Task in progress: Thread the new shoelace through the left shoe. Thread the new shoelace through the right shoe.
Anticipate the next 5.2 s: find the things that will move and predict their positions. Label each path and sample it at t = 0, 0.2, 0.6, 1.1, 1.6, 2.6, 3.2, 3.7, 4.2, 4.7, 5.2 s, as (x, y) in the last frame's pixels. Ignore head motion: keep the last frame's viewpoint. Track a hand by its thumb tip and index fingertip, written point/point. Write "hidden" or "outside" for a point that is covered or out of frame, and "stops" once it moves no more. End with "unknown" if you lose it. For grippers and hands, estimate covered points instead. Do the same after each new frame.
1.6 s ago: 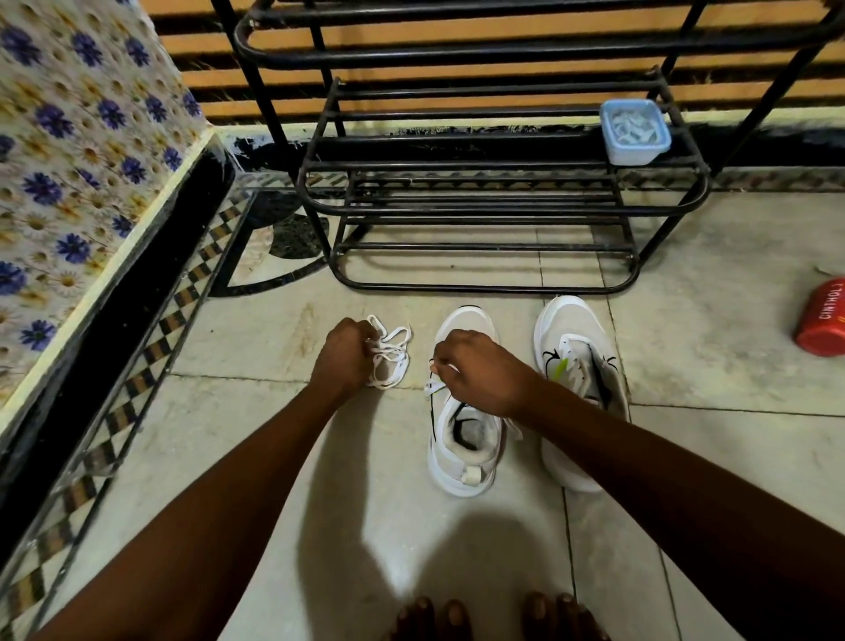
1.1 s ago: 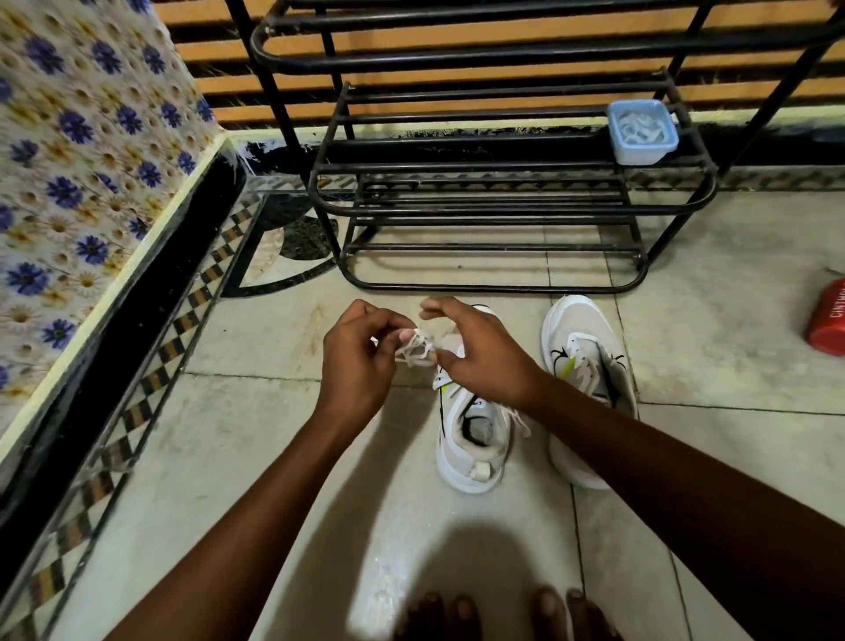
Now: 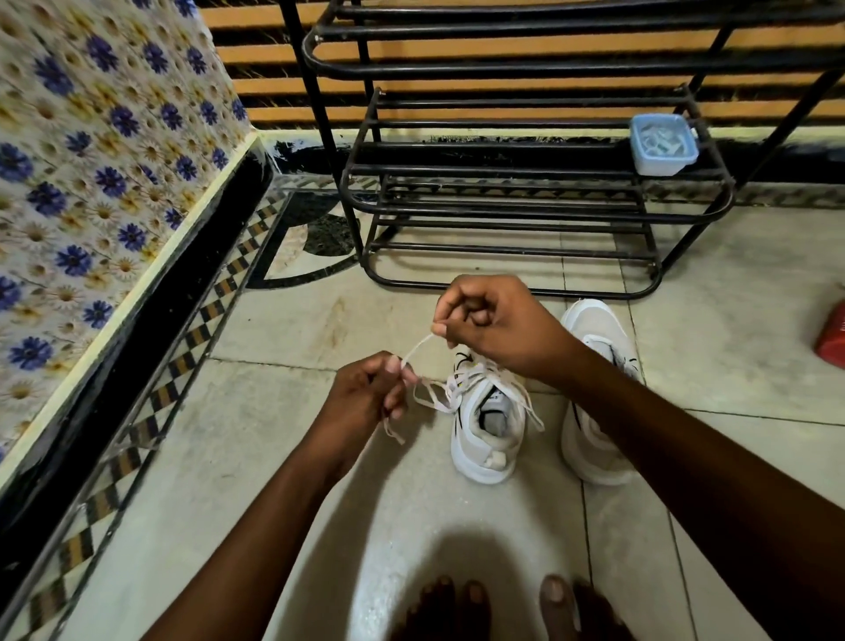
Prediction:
white shoelace: (407, 377) (398, 407) (400, 393) (406, 416) (423, 411) (411, 416) (495, 466) (598, 468) (593, 507) (590, 491) (551, 465)
left hand: (401, 359)/(414, 385) (359, 422)/(360, 437) (407, 359)/(425, 379) (431, 349)/(447, 355) (442, 364)/(453, 364) (392, 434)/(383, 417) (519, 485)/(499, 500) (591, 461)/(591, 453) (606, 426)/(589, 384) (616, 351)/(624, 346) (592, 337)/(593, 340)
right hand: (434, 327)/(440, 327) (460, 315)/(466, 319) (472, 316)/(474, 317) (465, 329)/(468, 331) (464, 337)/(464, 340) (472, 389)/(457, 393) (543, 367)/(523, 372) (653, 364)/(637, 368) (654, 368)/(641, 365) (679, 327)/(677, 321) (605, 371)/(621, 356)

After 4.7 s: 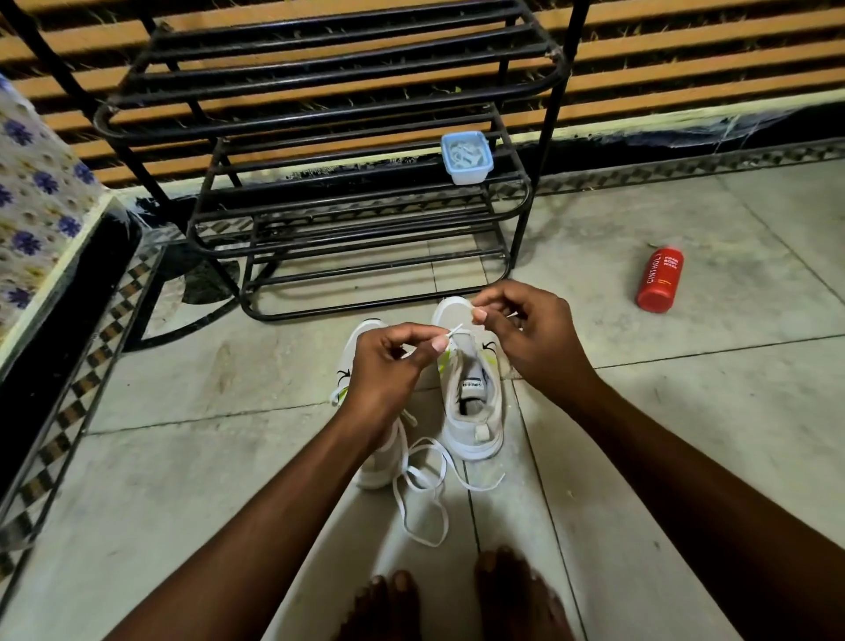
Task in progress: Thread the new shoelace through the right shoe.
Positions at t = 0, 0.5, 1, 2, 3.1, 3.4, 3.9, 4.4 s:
white shoelace: (424, 469) (419, 458) (427, 448) stops
left hand: (440, 342)/(445, 336) (446, 331)/(447, 334) (454, 337)/(465, 340) (465, 340)/(472, 341) (461, 347)/(470, 342) (465, 350)/(469, 350) (463, 345)/(463, 338) (462, 348)/(468, 330)
right hand: (480, 312)/(477, 307) (461, 359)/(474, 343) (486, 351)/(479, 341) (486, 357)/(482, 341) (485, 367)/(490, 356) (485, 365)/(487, 355) stops

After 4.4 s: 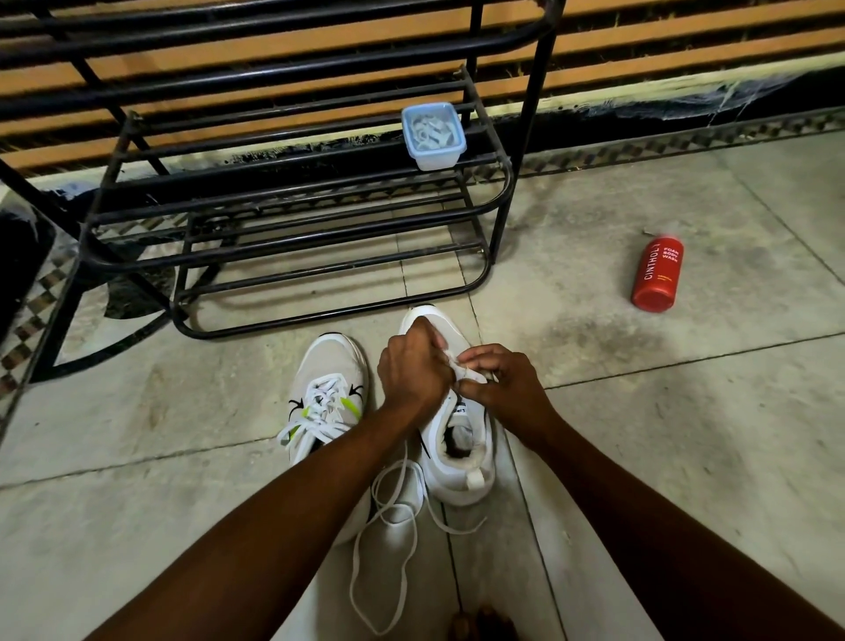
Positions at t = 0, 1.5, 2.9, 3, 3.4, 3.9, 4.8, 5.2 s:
white shoelace: (400, 486) (397, 484) (463, 351) (463, 351) (441, 357) (415, 302) (475, 314) (422, 316)
left hand: (436, 367)/(442, 345) (440, 373)/(436, 356) (437, 375)/(436, 357) (436, 372)/(437, 358) (432, 360)/(442, 339) (399, 322)/(393, 305) (296, 327)/(309, 326) (417, 322)/(413, 308)
right hand: (461, 389)/(461, 374) (562, 298)/(561, 288) (539, 350)/(545, 356) (521, 369)/(531, 347) (493, 373)/(478, 342) (432, 306)/(434, 306) (518, 296)/(527, 289) (422, 328)/(420, 309)

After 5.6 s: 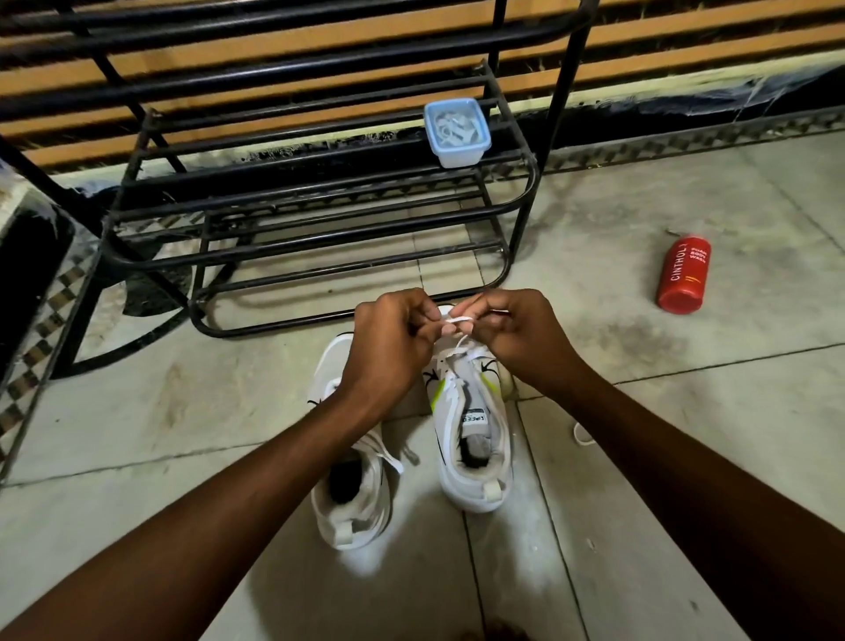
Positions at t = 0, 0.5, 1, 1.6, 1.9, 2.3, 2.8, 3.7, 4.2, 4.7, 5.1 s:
white shoelace: (459, 324) (495, 340) (540, 351) (530, 345) (532, 344) (531, 345) (532, 347) (540, 355) (536, 355) (532, 353) (517, 348)
left hand: (441, 324)/(440, 324) (486, 403)/(451, 365) (455, 390)/(439, 388) (452, 387)/(442, 390) (452, 382)/(446, 385) (452, 379)/(445, 381) (438, 353)/(435, 370) (421, 362)/(411, 359) (429, 361)/(440, 340) (406, 297)/(413, 319) (421, 297)/(413, 321)
right hand: (465, 327)/(464, 327) (498, 314)/(491, 317) (460, 364)/(458, 369) (457, 363)/(454, 361) (462, 354)/(464, 354) (458, 362)/(449, 364) (453, 366)/(464, 348) (454, 392)/(492, 360) (448, 393)/(488, 361) (448, 389)/(494, 359) (459, 389)/(498, 360)

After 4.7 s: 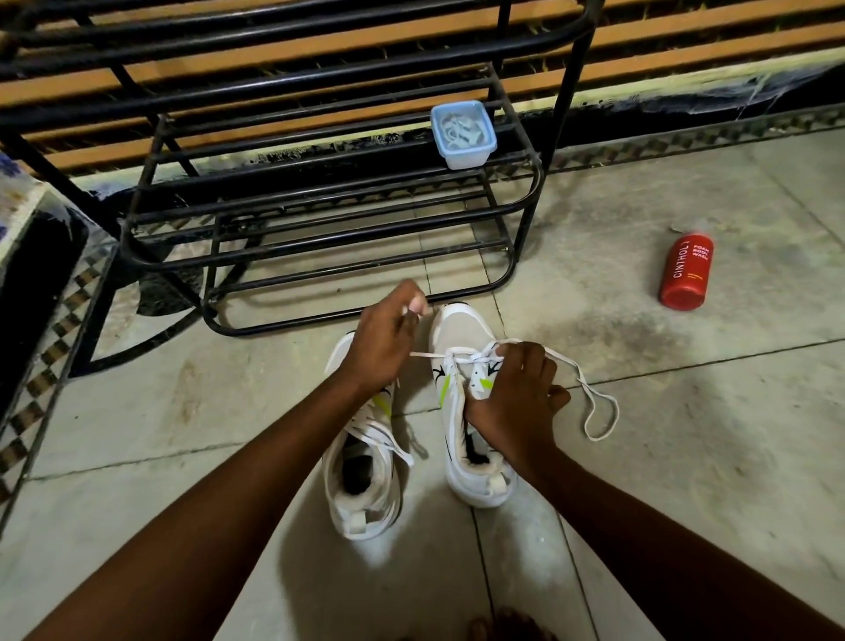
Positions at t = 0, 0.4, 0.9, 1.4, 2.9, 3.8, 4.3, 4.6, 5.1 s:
white shoelace: (539, 349) (524, 344) (553, 355) (462, 353) (457, 243) (473, 98) (470, 85) (450, 144) (476, 366)
left hand: (416, 296)/(422, 317) (430, 295)/(422, 319) (431, 295)/(443, 314) (412, 264)/(437, 293) outside unknown
right hand: (456, 385)/(500, 356) (467, 385)/(505, 356) (485, 366)/(506, 343) (516, 348)/(515, 344) outside outside outside outside (522, 155)/(521, 190)

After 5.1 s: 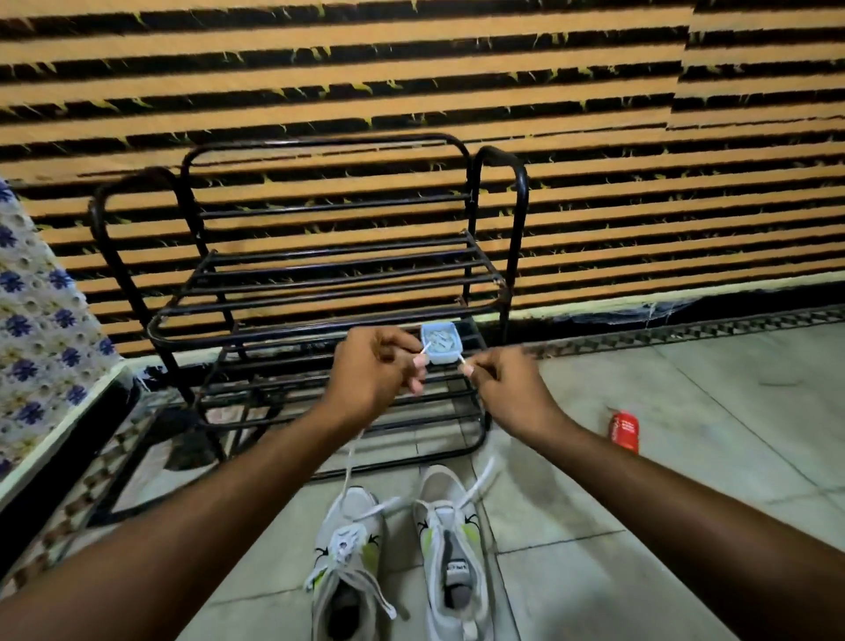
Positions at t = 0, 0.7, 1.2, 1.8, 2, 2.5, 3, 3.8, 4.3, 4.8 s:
white shoelace: (442, 502) (445, 502) (448, 503) (455, 503) (457, 506) (444, 457) (431, 364) (434, 364) (427, 421) (452, 470)
left hand: (415, 359)/(418, 355) (434, 526)/(433, 494) (435, 522)/(435, 494) (436, 520)/(435, 499) (443, 521)/(436, 498) (399, 355)/(400, 346) (398, 209)/(400, 209) (409, 201)/(415, 200) (404, 258)/(406, 259) (404, 440)/(433, 448)
right hand: (467, 366)/(469, 385) (469, 502)/(457, 493) (482, 506)/(473, 503) (510, 492)/(494, 492) (494, 482)/(484, 486) (475, 347)/(470, 348) (445, 220)/(442, 219) (439, 218)/(436, 213) (463, 261)/(455, 269) (478, 411)/(460, 410)

